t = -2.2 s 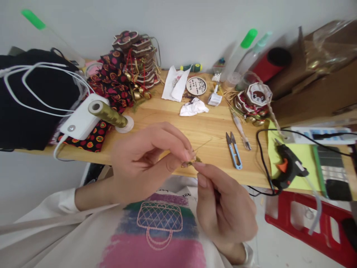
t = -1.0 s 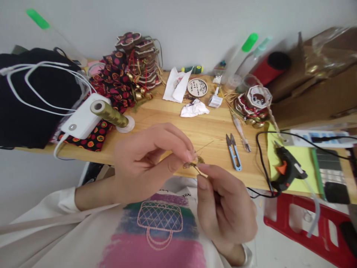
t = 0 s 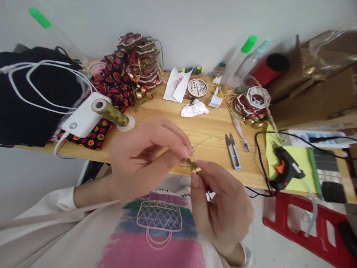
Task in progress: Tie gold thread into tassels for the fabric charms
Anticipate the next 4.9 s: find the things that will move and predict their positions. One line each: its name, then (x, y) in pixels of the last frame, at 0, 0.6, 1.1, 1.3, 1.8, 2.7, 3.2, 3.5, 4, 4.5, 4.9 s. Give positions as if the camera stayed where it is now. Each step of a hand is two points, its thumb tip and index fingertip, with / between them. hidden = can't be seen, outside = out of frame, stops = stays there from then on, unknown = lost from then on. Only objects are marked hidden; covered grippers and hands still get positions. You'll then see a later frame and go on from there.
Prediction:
gold thread tassel: (190, 163) (189, 165) (191, 159) (191, 158) (192, 160) (196, 161) stops
left hand: (192, 153)/(190, 160) (189, 152)/(191, 166) (193, 154)/(190, 165) (195, 154)/(192, 164) (197, 154)/(193, 163) (196, 158)/(194, 165) (196, 155)/(197, 162) (195, 153)/(197, 162) (194, 151)/(198, 160) stops
right hand: (194, 178)/(192, 165) (194, 178)/(198, 161) (196, 177)/(193, 164) (197, 177)/(193, 164) (196, 179)/(196, 163) (193, 180)/(199, 165) (199, 178)/(199, 162) stops

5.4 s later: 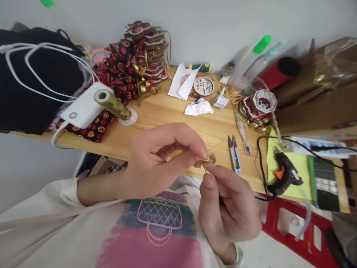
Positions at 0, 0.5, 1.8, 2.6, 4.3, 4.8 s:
thin metal crochet hook: (206, 171) (209, 171) (209, 172) (209, 172) (213, 172) (213, 172)
left hand: (206, 155)/(209, 163) (205, 153)/(207, 163) (204, 153)/(207, 161) (205, 154)/(208, 162) (210, 165)/(217, 152) (212, 167)/(220, 150)

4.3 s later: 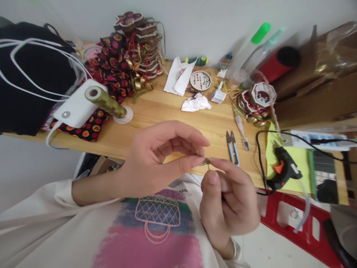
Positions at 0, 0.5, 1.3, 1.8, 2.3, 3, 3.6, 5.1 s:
gold thread tassel: (204, 160) (204, 159) (204, 159) (203, 159) (202, 160) (199, 154) stops
left hand: (205, 162)/(211, 148) (207, 164)/(214, 145) (205, 160)/(211, 148) (205, 159)/(212, 147) (205, 161)/(210, 147) (205, 161)/(216, 146) (206, 162)/(222, 145) (202, 163)/(223, 126)

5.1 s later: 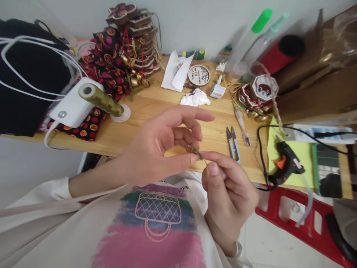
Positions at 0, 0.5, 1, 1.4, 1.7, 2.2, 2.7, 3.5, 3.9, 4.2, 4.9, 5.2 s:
gold thread tassel: (196, 152) (195, 150) (195, 150) (193, 150) (193, 150) (193, 150) (193, 151) (196, 155) (196, 157) (194, 157) (186, 161) (185, 161)
left hand: (200, 160)/(220, 120) (200, 158)/(218, 119) (199, 158)/(217, 119) (199, 159)/(217, 117) (199, 161)/(219, 117) (199, 160)/(219, 117) (196, 161)/(217, 117) (198, 161)/(213, 130) (199, 162)/(213, 132) (192, 161)/(215, 134) (185, 164)/(203, 134) (184, 167)/(203, 137)
right hand: (206, 167)/(204, 155) (204, 166)/(200, 154) (203, 166)/(201, 155) (203, 166)/(200, 155) (203, 167)/(199, 155) (204, 166)/(200, 155) (202, 167)/(199, 155) (202, 168)/(202, 160) (201, 168)/(201, 162) (198, 168)/(198, 164) (190, 165)/(191, 170) (190, 164)/(188, 168)

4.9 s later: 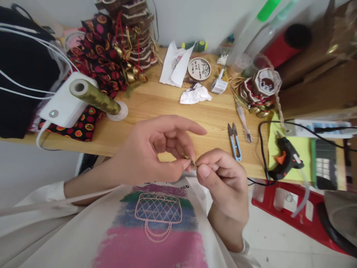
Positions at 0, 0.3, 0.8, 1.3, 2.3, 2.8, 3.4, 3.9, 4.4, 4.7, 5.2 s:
gold thread tassel: (191, 163) (190, 164) (189, 161) (192, 154) (167, 154) (175, 149) (179, 143) hidden hidden hidden hidden
thin metal crochet hook: hidden hidden hidden hidden (203, 154) (203, 147) (187, 142) (197, 125) hidden hidden hidden
left hand: (190, 166)/(210, 135) (188, 169)/(210, 138) (192, 167)/(206, 130) (185, 167)/(190, 146) (173, 139)/(180, 140) (175, 152)/(173, 151) (180, 142)/(177, 146) unknown
right hand: (196, 167)/(197, 172) (195, 166)/(193, 171) (194, 165)/(195, 167) (195, 164)/(191, 164) (195, 155)/(192, 155) (204, 150)/(202, 151) (187, 143)/(186, 144) unknown

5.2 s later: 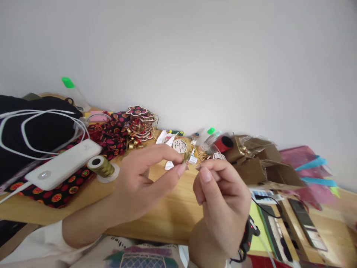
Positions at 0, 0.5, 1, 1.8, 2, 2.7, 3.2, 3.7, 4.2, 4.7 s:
gold thread tassel: (186, 159) (185, 155) (183, 155) (189, 171) (189, 172) (189, 169) (187, 169) (182, 173) stops
thin metal crochet hook: (200, 168) (190, 172) (191, 182) (193, 199) (192, 199) (190, 201) (190, 201) (194, 191) stops
left hand: (181, 164)/(183, 168) (182, 165)/(180, 173) (182, 164)/(182, 171) (187, 173)/(200, 170) (186, 173)/(197, 170) (188, 173)/(198, 172) (185, 170)/(192, 171) (186, 167)/(188, 173) stops
right hand: (201, 170)/(199, 169) (193, 164)/(191, 171) (190, 162)/(189, 172) (193, 179)/(197, 182) (191, 180)/(195, 182) (190, 179)/(193, 184) (190, 173)/(191, 179) (193, 166)/(194, 178) stops

